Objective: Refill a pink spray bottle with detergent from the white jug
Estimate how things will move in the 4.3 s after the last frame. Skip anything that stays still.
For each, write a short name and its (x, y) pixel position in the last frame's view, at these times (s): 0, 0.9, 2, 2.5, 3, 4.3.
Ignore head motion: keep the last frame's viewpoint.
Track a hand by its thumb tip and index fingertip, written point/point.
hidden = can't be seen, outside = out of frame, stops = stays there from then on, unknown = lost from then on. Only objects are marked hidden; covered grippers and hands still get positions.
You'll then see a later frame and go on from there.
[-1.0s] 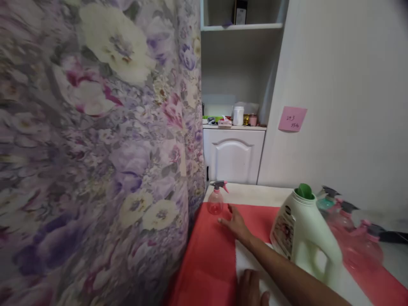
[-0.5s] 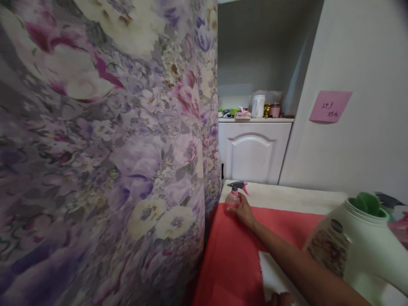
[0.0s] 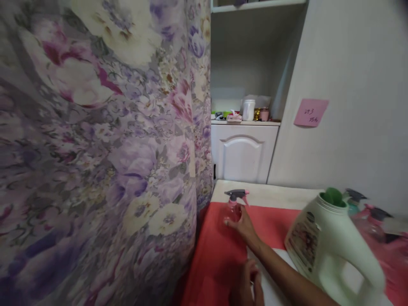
pink translucent spray bottle: (233, 214) outside outside outside outside outside
grey and pink spray head with tube: (237, 196) outside outside outside (316, 299) (299, 282)
left hand: (254, 272)/(256, 263) outside outside/(319, 300) outside/(313, 303) (296, 298)/(287, 275) (282, 282)/(276, 257)
right hand: (227, 221)/(234, 206) outside outside outside outside outside

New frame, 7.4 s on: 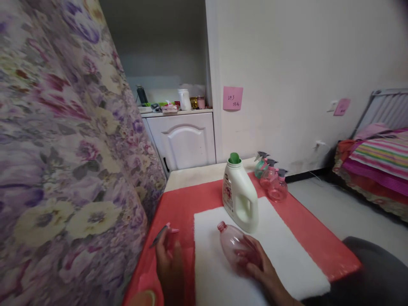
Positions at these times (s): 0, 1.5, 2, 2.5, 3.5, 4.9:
pink translucent spray bottle: (238, 248) (230, 248) (233, 245) (233, 245) (234, 246) (231, 258)
white detergent jug with green spout: (240, 196) (238, 196) (247, 194) (282, 229) (283, 226) (301, 237)
right hand: (251, 265)/(245, 237) (247, 196)/(248, 203) (257, 189)/(261, 206) (299, 225)/(306, 249) (311, 237)/(306, 259) (307, 239)/(289, 216)

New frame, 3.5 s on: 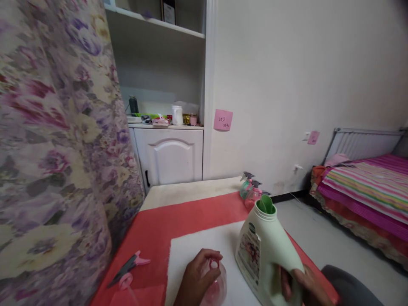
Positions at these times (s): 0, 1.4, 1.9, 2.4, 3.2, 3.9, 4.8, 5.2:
pink translucent spray bottle: (214, 284) (210, 301) stops
white detergent jug with green spout: (268, 258) (283, 272) (287, 271) (289, 271) (290, 271) (292, 270) stops
right hand: (294, 271)/(291, 298) (289, 274)/(273, 247) (284, 276)/(267, 244) unknown

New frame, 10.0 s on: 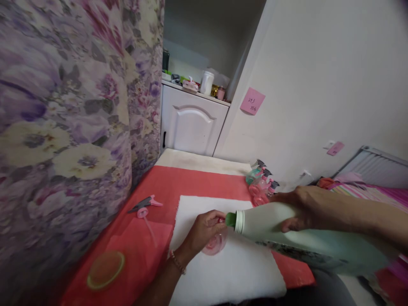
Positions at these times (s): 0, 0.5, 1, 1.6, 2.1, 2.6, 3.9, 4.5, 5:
right hand: (282, 231)/(284, 218) (283, 229)/(278, 215) (282, 230)/(272, 211) (282, 230)/(274, 213) stops

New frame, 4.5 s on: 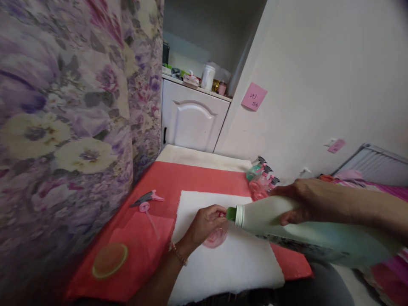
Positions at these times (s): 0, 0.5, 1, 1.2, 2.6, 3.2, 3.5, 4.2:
pink translucent spray bottle: (215, 235) (215, 236) (215, 236) (215, 236) (215, 232) (215, 231) (211, 230) (225, 236)
white detergent jug with green spout: (305, 230) (306, 230) (305, 230) (305, 231) (239, 184) (234, 188) stops
left hand: (227, 220)/(229, 215) (227, 220)/(228, 215) (227, 220)/(228, 215) (227, 220)/(229, 215) (224, 221)/(226, 214) (223, 229)/(223, 210) (220, 237)/(215, 210) (239, 249)/(223, 219)
right hand: (283, 223)/(276, 208) (282, 223)/(276, 208) (282, 223)/(277, 209) (282, 223)/(276, 209) (251, 186)/(259, 173) (248, 216)/(255, 203) (258, 246)/(254, 232) (258, 263)/(249, 254)

